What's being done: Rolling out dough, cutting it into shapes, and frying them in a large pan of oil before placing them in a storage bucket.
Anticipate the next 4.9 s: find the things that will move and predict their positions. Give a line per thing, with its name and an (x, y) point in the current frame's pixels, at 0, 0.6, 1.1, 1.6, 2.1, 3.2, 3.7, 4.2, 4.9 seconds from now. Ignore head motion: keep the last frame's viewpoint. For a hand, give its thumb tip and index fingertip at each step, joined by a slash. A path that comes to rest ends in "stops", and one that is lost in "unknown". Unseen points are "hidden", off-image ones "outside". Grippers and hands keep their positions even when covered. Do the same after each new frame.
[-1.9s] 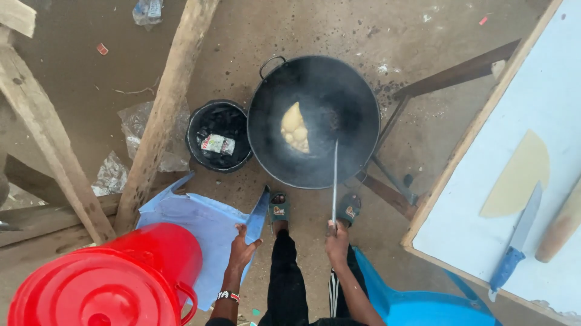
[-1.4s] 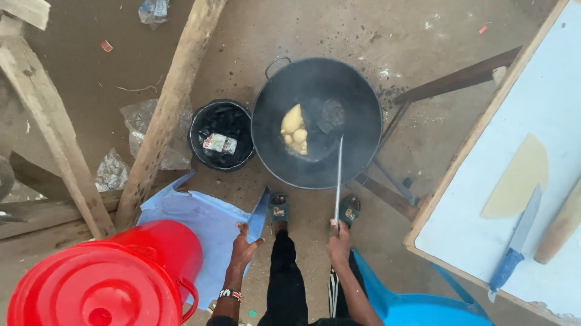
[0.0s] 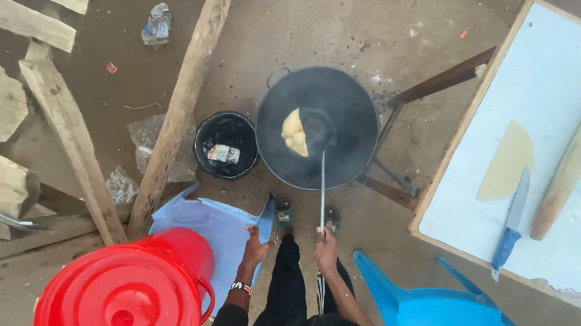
long-handled metal skimmer: (323, 165) (337, 171) (334, 165) (333, 165) (340, 171) (337, 168) (342, 171) (346, 169) (343, 165)
half-moon fried dough piece: (294, 133) (300, 137) (304, 138) (307, 144) (298, 153) stops
left hand: (275, 241)/(253, 221) (275, 237)/(252, 226) (197, 273)/(136, 276) (197, 272)/(159, 264) stops
right hand: (320, 228)/(317, 237) (334, 233)/(329, 239) (335, 225)/(332, 235) (333, 220)/(328, 228) (339, 232)/(334, 235) (337, 228)/(332, 230) (338, 225)/(333, 231) (342, 226)/(337, 232) (342, 222)/(337, 228)

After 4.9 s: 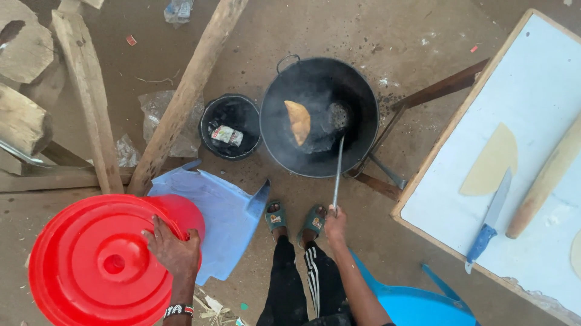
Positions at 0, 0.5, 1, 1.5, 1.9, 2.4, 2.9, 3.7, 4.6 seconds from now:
long-handled metal skimmer: (340, 152) (334, 148) (343, 155) (341, 151) (337, 150) (339, 149) (319, 156) (316, 172) (318, 154)
half-moon fried dough piece: (299, 121) (299, 121) (299, 121) (299, 121) (299, 121) (299, 121) (299, 121) (289, 128) (292, 127)
left hand: (189, 230)/(155, 218) (188, 230)/(153, 218) (298, 266)/(290, 246) (253, 261)/(247, 252) (264, 241)/(259, 229) (262, 252)/(256, 240) (264, 252)/(259, 240) (266, 250)/(261, 238) (262, 253)/(257, 241)
right hand: (333, 206)/(327, 211) (327, 205)/(320, 210) (336, 207)/(331, 210) (335, 208)/(332, 213) (330, 203)/(324, 211) (333, 201)/(329, 206) (318, 213)/(315, 217) (307, 237)/(302, 242) (312, 210)/(310, 213)

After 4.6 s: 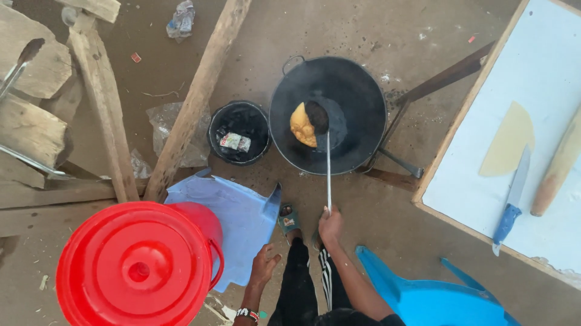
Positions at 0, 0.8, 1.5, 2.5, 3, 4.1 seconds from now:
long-handled metal skimmer: (328, 152) (322, 170) (324, 175) (327, 170) (325, 165) (327, 170)
half-moon fried dough piece: (302, 126) (285, 143) (302, 138) (296, 136) (300, 136) (307, 136)
left hand: (281, 254)/(274, 243) (293, 205)/(284, 200) (276, 188)/(271, 183) (277, 214)/(274, 209) (283, 207)/(279, 203) (274, 212)/(272, 209)
right hand: (327, 208)/(325, 211) (335, 238)/(334, 244) (340, 241)/(338, 239) (340, 232)/(338, 231) (340, 228)/(342, 223) (343, 232)/(340, 234)

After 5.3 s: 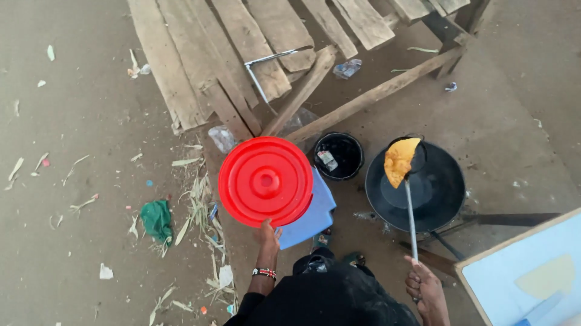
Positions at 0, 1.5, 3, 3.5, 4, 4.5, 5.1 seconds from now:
long-handled metal skimmer: (409, 195) (412, 185) hidden hidden hidden (381, 201) (381, 201)
half-moon fried dough piece: (399, 160) hidden hidden hidden hidden (252, 186) (249, 179)
round red bucket lid: (265, 181) (260, 186) (266, 185) (268, 185) (264, 184) (160, 209) (161, 238)
left hand: (270, 220)/(266, 222) (259, 227)/(253, 222) (268, 253)/(270, 259) (259, 224)/(258, 227) (252, 223)/(249, 221) (174, 259)/(167, 255) (179, 285)/(173, 282)

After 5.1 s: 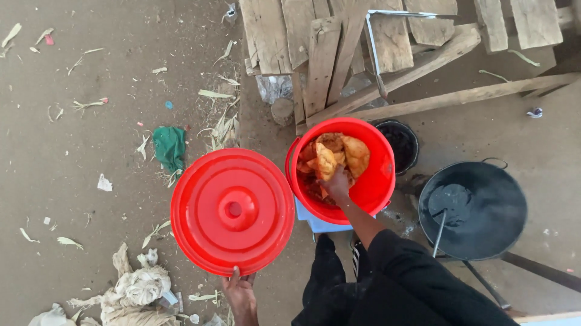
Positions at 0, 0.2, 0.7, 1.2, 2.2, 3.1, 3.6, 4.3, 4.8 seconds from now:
half-moon fried dough piece: (325, 161) (319, 161) (333, 143) (333, 143) (333, 143) (333, 143) (333, 143) (333, 143) hidden
half-moon fried dough piece: (357, 155) (357, 155) (356, 162) (352, 166) (335, 186) (336, 189) (336, 189) (336, 189) hidden
round red bucket lid: (232, 212) (229, 212) (239, 206) (250, 204) (251, 196) (255, 212) (260, 212) (275, 202) (353, 184)
left hand: (238, 266)/(226, 256) (237, 265)/(226, 257) (246, 260)/(233, 251) (252, 259)/(238, 250) (255, 251)/(243, 243) (256, 265)/(242, 256) (258, 264)/(245, 256) (276, 249)/(262, 236) (320, 216)/(312, 216)
right hand: (317, 179)/(340, 163) (322, 175)/(336, 162) (355, 161)/(367, 146) (355, 158)/(365, 155) (348, 210)/(352, 193) (345, 160)/(356, 154) (347, 153)/(357, 154) (357, 187)/(369, 181) (407, 202)/(405, 201)

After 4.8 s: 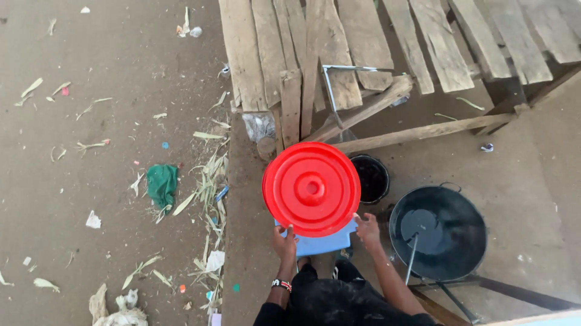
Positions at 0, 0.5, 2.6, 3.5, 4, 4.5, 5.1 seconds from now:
round red bucket lid: (311, 188) (311, 195) (355, 212) hidden hidden hidden hidden
left hand: (291, 225)/(284, 226) (291, 228)/(285, 221) (359, 310)/(351, 304) outside/(516, 324) outside outside outside
right hand: (367, 213)/(367, 213) (349, 210)/(348, 215) outside outside outside outside outside

